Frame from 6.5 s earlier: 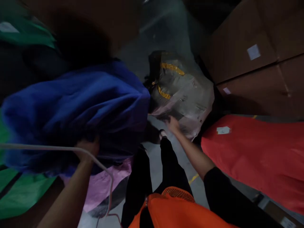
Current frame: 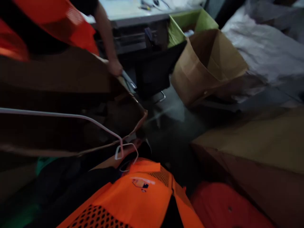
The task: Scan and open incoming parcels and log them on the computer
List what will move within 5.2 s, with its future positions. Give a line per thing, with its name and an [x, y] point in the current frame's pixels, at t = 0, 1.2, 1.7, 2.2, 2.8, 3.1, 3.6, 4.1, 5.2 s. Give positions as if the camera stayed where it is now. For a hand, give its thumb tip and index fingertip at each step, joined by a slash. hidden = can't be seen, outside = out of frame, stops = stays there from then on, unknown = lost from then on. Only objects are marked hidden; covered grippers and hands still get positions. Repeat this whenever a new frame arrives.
orange drawstring sack: [226, 208] [228, 182] [210, 162] [186, 135] [72, 57] outside outside outside outside
left hand: [143, 140]/[141, 141] [182, 162]/[185, 166] unknown

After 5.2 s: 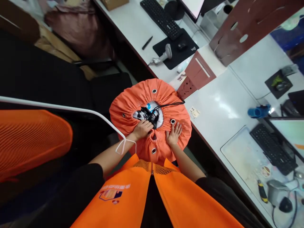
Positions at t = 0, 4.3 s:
orange drawstring sack: [150, 119] [156, 140]
left hand: [153, 129]/[151, 130] [155, 138]/[161, 142]
right hand: [167, 131]/[172, 124] [158, 124]/[157, 122]

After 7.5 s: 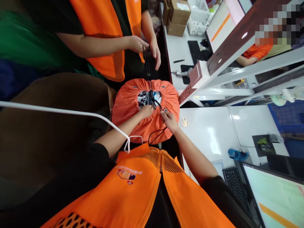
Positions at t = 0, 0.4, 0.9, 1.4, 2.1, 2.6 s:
left hand: [153, 106]/[152, 110] [154, 116]/[152, 119] [150, 119]/[150, 119] [152, 113]/[153, 112] [151, 118]/[151, 120] [151, 115]/[150, 108]

